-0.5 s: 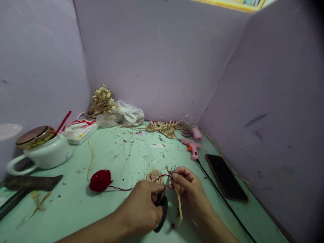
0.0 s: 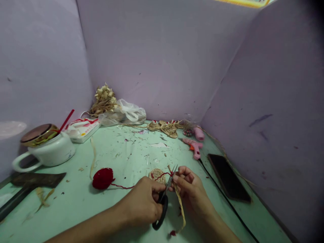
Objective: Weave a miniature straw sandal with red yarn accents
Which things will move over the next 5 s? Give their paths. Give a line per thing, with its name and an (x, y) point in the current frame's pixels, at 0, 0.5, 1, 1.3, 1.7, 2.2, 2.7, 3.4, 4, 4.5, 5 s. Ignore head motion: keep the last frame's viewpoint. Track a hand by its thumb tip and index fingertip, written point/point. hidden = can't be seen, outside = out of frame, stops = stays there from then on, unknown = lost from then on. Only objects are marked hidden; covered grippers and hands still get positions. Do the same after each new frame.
black-handled scissors: (164, 196) (163, 201) (164, 199) (142, 162) (130, 151) (124, 149) stops
ball of red yarn with loose strand: (103, 178) (103, 178) (104, 178) (102, 173) (102, 173) (103, 169) (100, 169) (101, 168) stops
bent straw braid with red ties: (182, 209) (184, 210) (189, 211) (180, 198) (184, 189) (205, 181) (190, 194) (190, 185) stops
straight straw braid with red ties: (170, 168) (170, 168) (170, 168) (170, 168) (170, 168) (170, 168) (170, 168) (195, 217) (188, 227) hidden hidden
left hand: (171, 216)/(174, 211) (165, 224)/(169, 215) (165, 223)/(172, 210) (145, 168)/(145, 160) (127, 154)/(127, 149) (149, 168)/(151, 168) (150, 179)/(151, 183) (155, 181)/(153, 187) (155, 189)/(153, 193) (155, 185)/(156, 190) (158, 197)/(157, 203)
right hand: (174, 175)/(180, 173) (173, 178)/(183, 175) (173, 179)/(183, 173) (176, 170)/(180, 166) (181, 167)/(185, 163) (196, 159)/(198, 156) (182, 167)/(180, 164) (169, 171)/(169, 177) (158, 190)/(154, 187) (160, 194)/(161, 204) (163, 191)/(161, 201)

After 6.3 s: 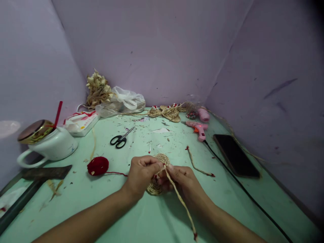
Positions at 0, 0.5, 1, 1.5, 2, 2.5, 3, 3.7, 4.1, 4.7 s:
straight straw braid with red ties: (181, 200) (165, 197) (169, 202) (174, 203) (172, 198) (171, 180) (174, 182) (176, 201) (161, 201) (164, 202)
left hand: (165, 165)/(163, 170) (166, 166)/(165, 174) (164, 168)/(164, 175) (168, 169)/(165, 174) (167, 167)/(163, 172) (168, 169)/(167, 174) (169, 174)/(168, 180) (171, 173)/(162, 181) (170, 172)/(169, 179) (168, 174)/(166, 178)
right hand: (167, 164)/(161, 178) (161, 172)/(166, 176) (162, 173)/(164, 168) (165, 171)/(167, 175) (168, 162)/(167, 165) (169, 168)/(168, 172) (172, 167)/(171, 170) (167, 168)/(167, 172) (166, 165)/(168, 171) (165, 166)/(169, 171)

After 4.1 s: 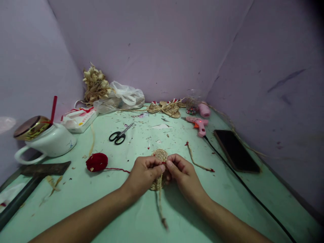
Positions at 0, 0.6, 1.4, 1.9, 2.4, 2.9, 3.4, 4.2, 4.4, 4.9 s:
straight straw braid with red ties: (159, 196) (162, 197) (184, 192) (183, 185) (180, 191) (196, 210) (185, 204) (170, 195) (169, 202) (168, 200)
left hand: (169, 168)/(168, 174) (167, 170)/(165, 173) (154, 157)/(154, 161) (151, 156)/(148, 162) (153, 157)/(150, 164) (156, 163)/(158, 169) (160, 173)/(160, 181) (161, 159)/(160, 164) (162, 161)/(159, 167) (162, 165)/(162, 169)
right hand: (165, 160)/(167, 166) (164, 161)/(168, 167) (162, 167)/(163, 165) (168, 158)/(169, 155) (162, 166)/(164, 163) (158, 175)/(161, 179) (159, 181)/(159, 186) (163, 162)/(160, 171) (160, 169)/(159, 175) (166, 164)/(169, 163)

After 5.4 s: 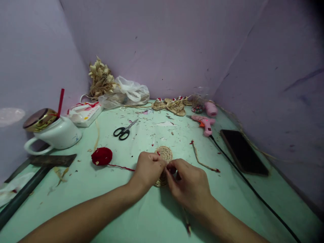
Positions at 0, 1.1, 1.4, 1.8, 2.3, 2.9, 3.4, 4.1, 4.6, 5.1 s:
straight straw braid with red ties: (184, 215) (167, 197) (161, 201) (130, 206) (134, 207) (138, 208) (147, 205) stops
left hand: (164, 164)/(166, 170) (159, 164)/(162, 168) (162, 166)/(163, 170) (160, 168)/(161, 172) (159, 171)/(162, 161) (156, 172)/(161, 174) (152, 176)/(155, 181) (152, 170)/(158, 172) (160, 172)/(161, 176) (159, 178)/(160, 184)
right hand: (168, 170)/(168, 170) (169, 169)/(172, 176) (167, 170)/(171, 176) (164, 170)/(167, 175) (161, 168)/(166, 174) (159, 168)/(166, 169) (159, 174)/(160, 175) (159, 170)/(166, 171) (159, 171)/(167, 171) (161, 177)/(169, 173)

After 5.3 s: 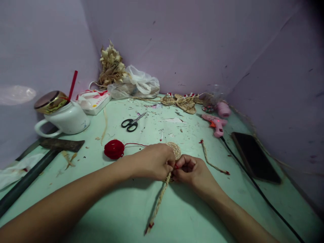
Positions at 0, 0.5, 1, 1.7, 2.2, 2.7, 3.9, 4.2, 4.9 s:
straight straw braid with red ties: (160, 198) (166, 202) (178, 202) (178, 200) (179, 191) (184, 188) (186, 189) (186, 189) (193, 190)
left hand: (168, 169)/(171, 173) (165, 167)/(172, 171) (163, 168)/(168, 170) (159, 164)/(161, 167) (174, 161)/(174, 162) (182, 162)/(178, 161) (180, 160)/(177, 155) (182, 158)/(179, 155) (184, 158)/(182, 162)
right hand: (171, 173)/(178, 170) (175, 171)/(171, 176) (177, 170)/(172, 173) (179, 171)/(180, 174) (179, 163)/(180, 163) (171, 168)/(174, 169) (172, 168)/(175, 170) (173, 167)/(176, 170) (181, 159)/(181, 164)

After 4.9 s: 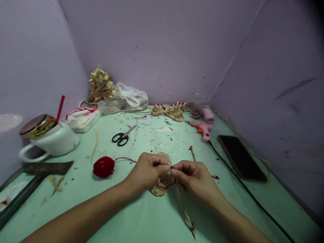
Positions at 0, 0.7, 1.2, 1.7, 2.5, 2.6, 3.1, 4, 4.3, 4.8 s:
straight straw braid with red ties: (181, 202) (194, 206) (197, 208) (179, 187) (174, 196) (174, 196) (185, 200) (190, 198) (191, 198) (175, 211)
left hand: (171, 169)/(170, 174) (165, 173)/(156, 180) (163, 175)/(154, 183) (175, 173)/(172, 174) (166, 188)/(167, 188) (163, 187)/(167, 190) (148, 153)/(154, 146) (160, 173)/(171, 172) (162, 172)/(165, 178) (159, 174)/(162, 179)
right hand: (169, 170)/(170, 175) (173, 168)/(180, 178) (174, 167)/(181, 179) (176, 156)/(175, 164) (167, 169)/(170, 166) (167, 170)/(170, 166) (164, 176)/(164, 171) (165, 168)/(168, 171) (166, 171)/(170, 171) (167, 170)/(170, 169)

